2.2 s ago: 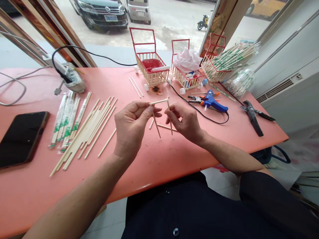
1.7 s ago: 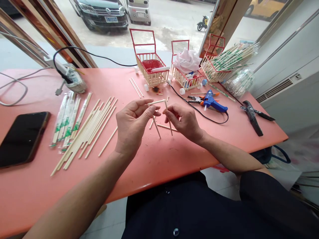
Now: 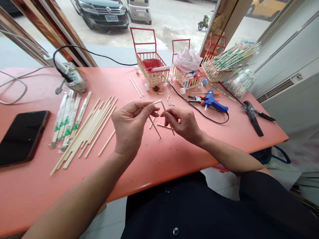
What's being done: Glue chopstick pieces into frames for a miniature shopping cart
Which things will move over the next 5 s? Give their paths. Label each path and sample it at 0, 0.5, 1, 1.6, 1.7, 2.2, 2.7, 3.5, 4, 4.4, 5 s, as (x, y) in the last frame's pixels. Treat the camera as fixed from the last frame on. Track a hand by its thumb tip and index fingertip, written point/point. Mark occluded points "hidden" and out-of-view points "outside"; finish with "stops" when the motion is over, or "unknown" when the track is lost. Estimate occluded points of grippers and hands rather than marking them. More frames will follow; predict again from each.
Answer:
single cut chopstick piece: (154, 125) (154, 125) (154, 126) (151, 124) (152, 124) (153, 124) (152, 123) (152, 121) (141, 120) (138, 116) (137, 115)
left hand: (156, 103)/(154, 104) (157, 103)/(155, 104) (156, 104)/(155, 104) (158, 105)/(157, 104) (159, 106)/(158, 104) (160, 107)/(161, 106) (159, 108)/(160, 105) (162, 109)/(154, 105) (155, 104)/(150, 104) (159, 107)/(151, 103) (158, 106)/(154, 104)

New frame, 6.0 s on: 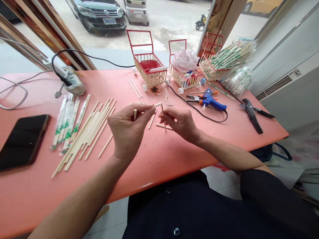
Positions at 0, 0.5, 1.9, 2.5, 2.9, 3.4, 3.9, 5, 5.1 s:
L-shaped glued chopstick frame: (163, 112) (171, 103) (156, 117) (159, 118) (160, 120) (158, 120) (158, 116) stops
single cut chopstick piece: (135, 117) (140, 122) (162, 128) stops
left hand: (154, 108)/(153, 107) (145, 111)/(143, 100) (159, 108)/(154, 111) (162, 110)/(158, 109) (168, 110)/(164, 106) (164, 108)/(161, 111) (158, 107)/(154, 106) (155, 106)/(156, 101) (154, 106)/(156, 101)
right hand: (157, 115)/(162, 122) (165, 104)/(165, 110) (159, 113)/(158, 110) (164, 105)/(166, 106) (164, 105)/(167, 108) (163, 105)/(166, 109) (164, 105)/(167, 108) (166, 106)/(166, 110) (166, 106)/(166, 110)

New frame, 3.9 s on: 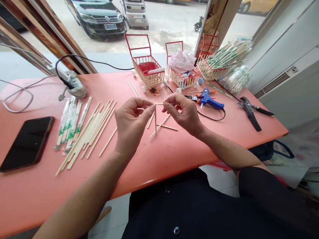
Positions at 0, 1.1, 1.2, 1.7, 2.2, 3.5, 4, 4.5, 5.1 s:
left hand: (155, 106)/(151, 106) (153, 106)/(153, 100) (151, 105)/(153, 100) (153, 105)/(155, 104) (157, 104)/(156, 105) (164, 108)/(153, 107) (159, 108)/(154, 104) (162, 108)/(155, 108) (158, 104)/(153, 105)
right hand: (160, 104)/(164, 107) (162, 105)/(163, 109) (162, 105)/(163, 109) (161, 107)/(162, 109) (163, 104)/(162, 108) (162, 106)/(162, 110) (162, 106)/(162, 108) (163, 105)/(162, 109) (161, 111)/(159, 97)

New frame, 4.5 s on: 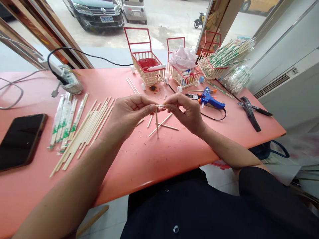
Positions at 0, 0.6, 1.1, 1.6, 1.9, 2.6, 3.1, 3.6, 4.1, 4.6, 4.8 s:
L-shaped glued chopstick frame: (157, 117) (156, 115) (157, 116) (158, 115) (160, 114) (163, 112) (147, 111) (157, 116) (157, 118) stops
left hand: (164, 107)/(157, 107) (159, 103)/(154, 104) (161, 106)/(161, 106) (163, 106)/(165, 109) (165, 107)/(167, 111) (162, 109)/(165, 112) (145, 94)/(144, 95) (160, 103)/(155, 103) (161, 104)/(157, 104) (161, 102)/(158, 100) (160, 105)/(159, 105)
right hand: (165, 104)/(164, 108) (163, 111)/(161, 95) (165, 104)/(163, 106) (165, 104)/(164, 106) (166, 105)/(166, 107) (166, 105)/(165, 108) (164, 111)/(169, 117) (164, 103)/(165, 106) (162, 105)/(165, 112) stops

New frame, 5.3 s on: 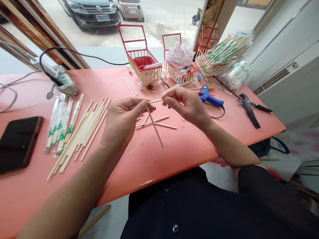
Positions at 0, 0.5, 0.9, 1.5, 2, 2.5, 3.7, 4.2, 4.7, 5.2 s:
left hand: (152, 99)/(149, 104) (156, 102)/(152, 105) (158, 103)/(154, 105) (149, 97)/(146, 98) (157, 100)/(153, 103) (159, 103)/(154, 100) (161, 105)/(154, 103) (161, 104)/(154, 104) (159, 102)/(156, 105) (158, 106)/(159, 109)
right hand: (163, 99)/(161, 101) (162, 106)/(166, 105) (164, 104)/(168, 106) (166, 95)/(168, 100) (160, 105)/(160, 105) (163, 103)/(163, 108) (162, 103)/(165, 110) (162, 104)/(164, 110) (159, 104)/(164, 111) (162, 106)/(166, 114)

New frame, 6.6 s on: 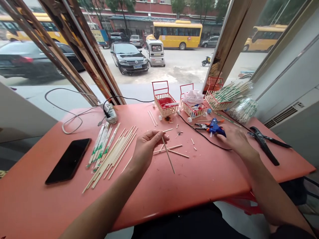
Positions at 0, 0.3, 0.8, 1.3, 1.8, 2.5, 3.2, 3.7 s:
L-shaped glued chopstick frame: (166, 148) (162, 152) (158, 152) stops
blue hot glue gun: (215, 127) (215, 127) (217, 126) (218, 112) (182, 128) (181, 130) stops
left hand: (167, 131)/(165, 135) (162, 136)/(161, 138) (157, 137)/(155, 138) (155, 138)/(153, 138) (155, 134)/(152, 137) (156, 137)/(155, 139) (157, 135)/(154, 139) (155, 138)/(155, 138)
right hand: (218, 133)/(219, 129) (218, 131)/(219, 127) (221, 132)/(221, 126) (214, 119)/(210, 121) (187, 134)/(184, 138) (184, 137)/(184, 141) stops

